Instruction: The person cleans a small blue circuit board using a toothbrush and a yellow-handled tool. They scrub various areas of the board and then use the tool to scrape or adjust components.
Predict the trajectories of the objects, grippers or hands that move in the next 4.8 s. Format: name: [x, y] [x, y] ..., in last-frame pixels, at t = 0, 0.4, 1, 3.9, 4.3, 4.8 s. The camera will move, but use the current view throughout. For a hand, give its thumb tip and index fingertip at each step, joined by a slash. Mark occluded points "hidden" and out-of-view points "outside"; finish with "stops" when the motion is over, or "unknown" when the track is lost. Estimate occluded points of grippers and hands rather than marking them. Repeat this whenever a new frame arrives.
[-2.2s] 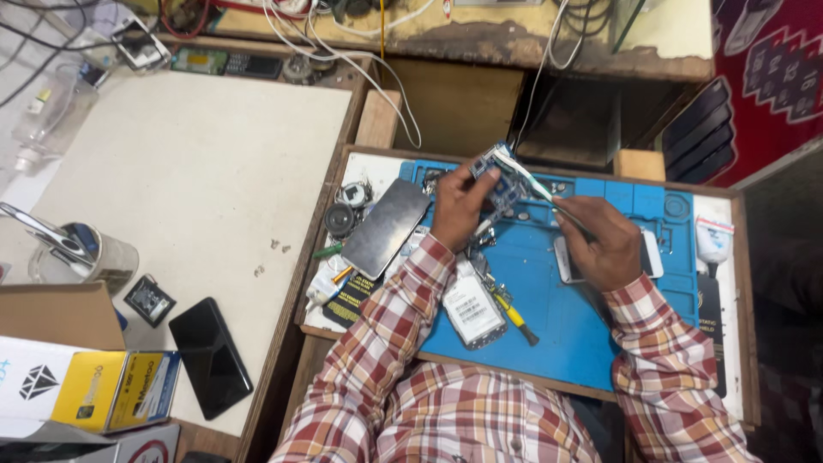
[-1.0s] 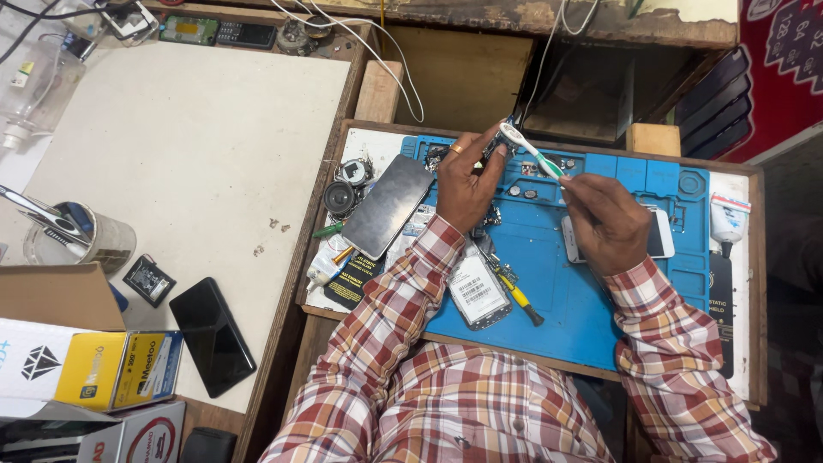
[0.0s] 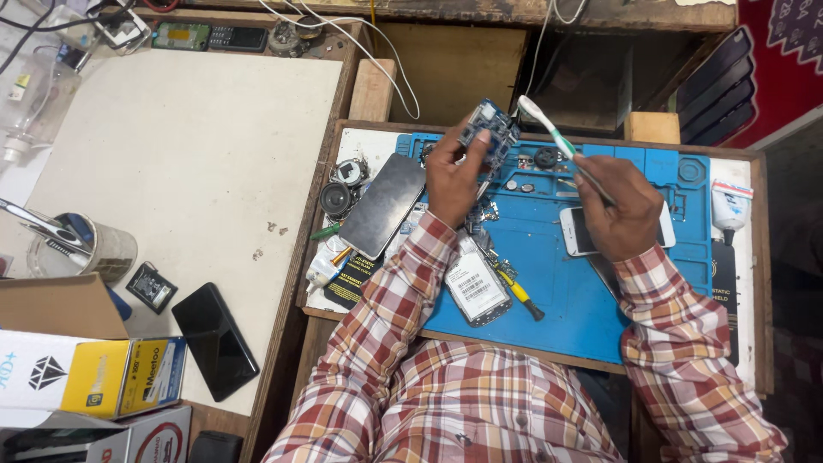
small blue circuit board: [489, 134] [468, 124] [468, 125] [564, 152] [565, 138] [563, 139]
green and white toothbrush: [566, 148] [570, 163] [550, 162] [591, 155] [589, 148] [585, 153]
left hand: [484, 134]/[481, 110] [453, 121]/[460, 114] [454, 121]/[461, 112] [288, 190]/[176, 104] [507, 126]/[481, 65] [525, 161]/[527, 130]
right hand: [578, 178]/[578, 156] [578, 183]/[582, 162] [568, 190]/[565, 169] [608, 167]/[587, 169] [600, 171]/[582, 156] [593, 173]/[576, 158]

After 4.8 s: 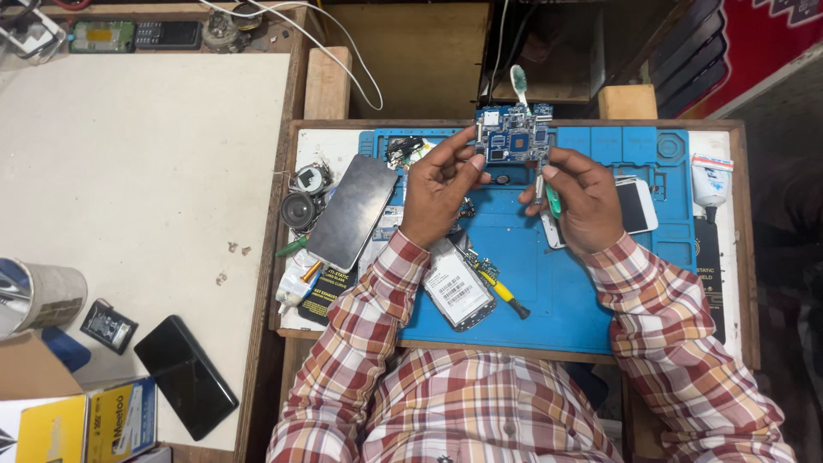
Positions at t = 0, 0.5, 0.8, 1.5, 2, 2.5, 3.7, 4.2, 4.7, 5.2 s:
small blue circuit board: [514, 135] [511, 140] [502, 147] [490, 163] [490, 161] [488, 161] [490, 164] [487, 163] [490, 158] [498, 148]
green and white toothbrush: [539, 148] [534, 148] [528, 154] [522, 166] [520, 165] [519, 164] [520, 167] [519, 168] [522, 166] [530, 163]
left hand: [478, 163]/[477, 129] [475, 166]/[474, 134] [463, 157]/[465, 135] [452, 154]/[451, 152] [450, 153]/[452, 153] [448, 155]/[449, 152] [448, 154]/[450, 147] [448, 153]/[449, 152] [448, 153]/[452, 146] [454, 155]/[462, 137]
right hand: [548, 169]/[530, 153] [542, 172]/[526, 157] [538, 176]/[522, 161] [528, 188]/[515, 169] [527, 188]/[515, 168] [525, 188]/[513, 168] [526, 189]/[513, 168] [526, 189]/[514, 168] [529, 184]/[516, 167] [535, 177]/[522, 158]

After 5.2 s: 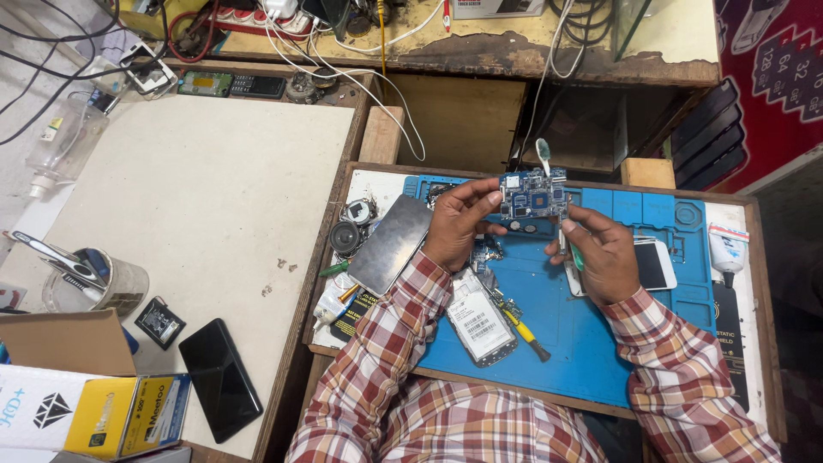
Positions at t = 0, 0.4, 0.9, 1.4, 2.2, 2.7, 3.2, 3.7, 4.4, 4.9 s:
small blue circuit board: [534, 195] [533, 199] [539, 208] [546, 211] [545, 212] [543, 214] [544, 212] [540, 213] [536, 207] [531, 209]
green and white toothbrush: [562, 212] [562, 213] [571, 194] [587, 190] [583, 192] [579, 191] [580, 190] [577, 192] [573, 197] [562, 204]
left hand: [495, 197]/[502, 184] [495, 199]/[501, 190] [503, 209]/[507, 202] [507, 217]/[517, 202] [506, 217]/[515, 201] [506, 219]/[513, 202] [505, 216]/[514, 201] [503, 214]/[513, 198] [498, 202]/[503, 186] [498, 202]/[503, 182]
right hand: [566, 225]/[554, 208] [564, 228]/[554, 213] [578, 221]/[571, 206] [587, 214]/[583, 198] [585, 215]/[581, 199] [582, 216]/[579, 200] [582, 216]/[579, 198] [578, 218]/[575, 202] [572, 222]/[571, 205] [569, 222]/[564, 211]

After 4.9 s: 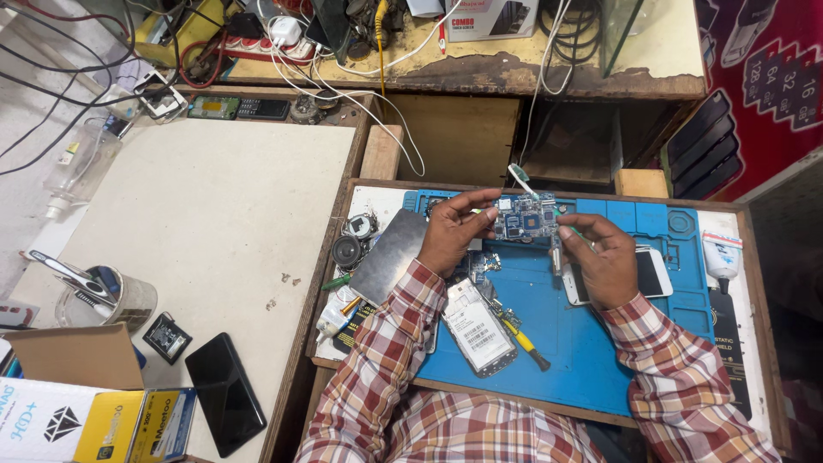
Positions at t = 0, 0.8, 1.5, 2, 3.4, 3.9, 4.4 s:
small blue circuit board: [526, 220] [523, 221] [530, 236] [530, 241] [516, 241] [509, 245] [509, 247]
green and white toothbrush: [556, 215] [557, 215] [561, 212] [555, 220] [540, 235] [541, 252] [540, 263]
left hand: [494, 213]/[498, 194] [494, 211]/[497, 204] [499, 222]/[502, 218] [507, 229]/[507, 227] [503, 224]/[506, 213] [501, 225]/[504, 215] [505, 229]/[508, 220]
right hand: [563, 232]/[558, 222] [559, 239]/[558, 224] [567, 227]/[565, 219] [563, 230]/[560, 232] [541, 256]/[548, 255] [530, 264]/[540, 265] [525, 272]/[533, 277]

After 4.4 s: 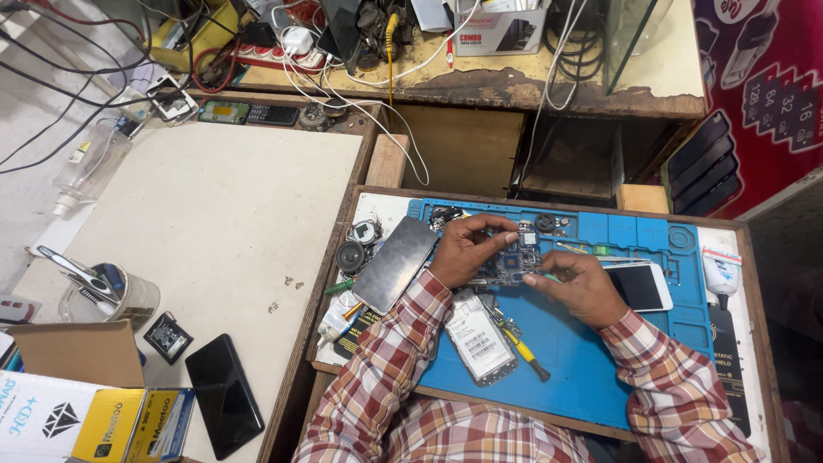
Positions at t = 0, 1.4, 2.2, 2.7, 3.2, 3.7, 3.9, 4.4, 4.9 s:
small blue circuit board: [514, 257] [530, 251] [528, 250] [511, 218] [504, 224] [491, 215] [490, 215] [501, 224] [501, 221]
green and white toothbrush: [544, 274] [544, 244] [546, 237] [565, 216] [544, 226] [544, 226] [552, 225] [547, 227] [540, 232]
left hand: [511, 239]/[513, 230] [519, 249]/[519, 225] [514, 240]/[517, 221] [493, 217]/[489, 201] [494, 219]/[491, 203] [478, 206]/[470, 185] [474, 203]/[476, 183] [488, 214]/[482, 191] [491, 217]/[485, 204]
right hand: [529, 283]/[537, 287] [548, 262]/[549, 264] [553, 253]/[548, 257] [573, 241]/[585, 206] [563, 248]/[557, 231] [562, 253]/[554, 234] [564, 249]/[562, 228] [560, 250]/[557, 228] [556, 258]/[548, 235]

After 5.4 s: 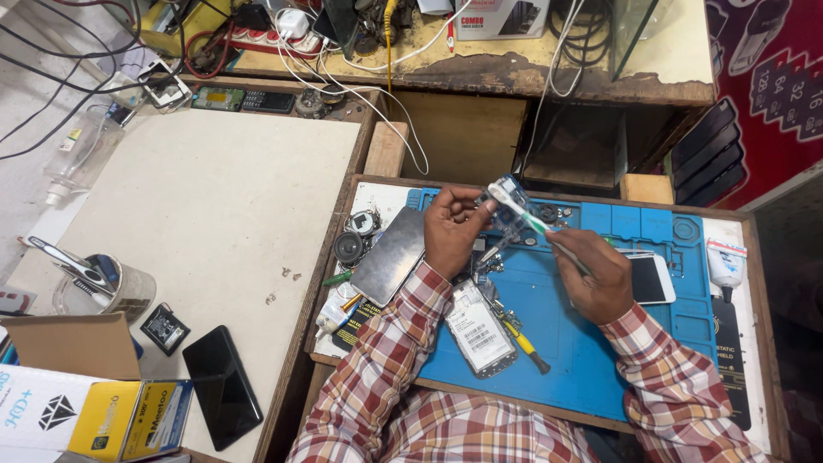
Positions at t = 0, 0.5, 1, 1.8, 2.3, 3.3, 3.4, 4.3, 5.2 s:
small blue circuit board: [505, 207] [531, 214] [541, 230] [540, 232] [541, 232] [536, 231] [536, 231] [536, 246] [499, 214]
green and white toothbrush: [540, 229] [560, 221] [554, 222] [557, 219] [559, 220] [556, 221] [566, 213] [583, 214] [608, 201]
left hand: [489, 205]/[482, 197] [502, 214]/[498, 210] [512, 227]/[527, 231] [511, 229]/[521, 226] [513, 228]/[506, 239] [541, 259]/[533, 196] [541, 257]/[535, 202] [540, 274]/[542, 216] [507, 234]/[490, 185]
right hand: [558, 253]/[552, 234] [551, 251]/[549, 241] [566, 239]/[557, 252] [570, 238]/[559, 249] [569, 239]/[562, 251] [565, 244]/[560, 253] [568, 238]/[562, 244] [564, 243]/[571, 233] [602, 229]/[620, 188]

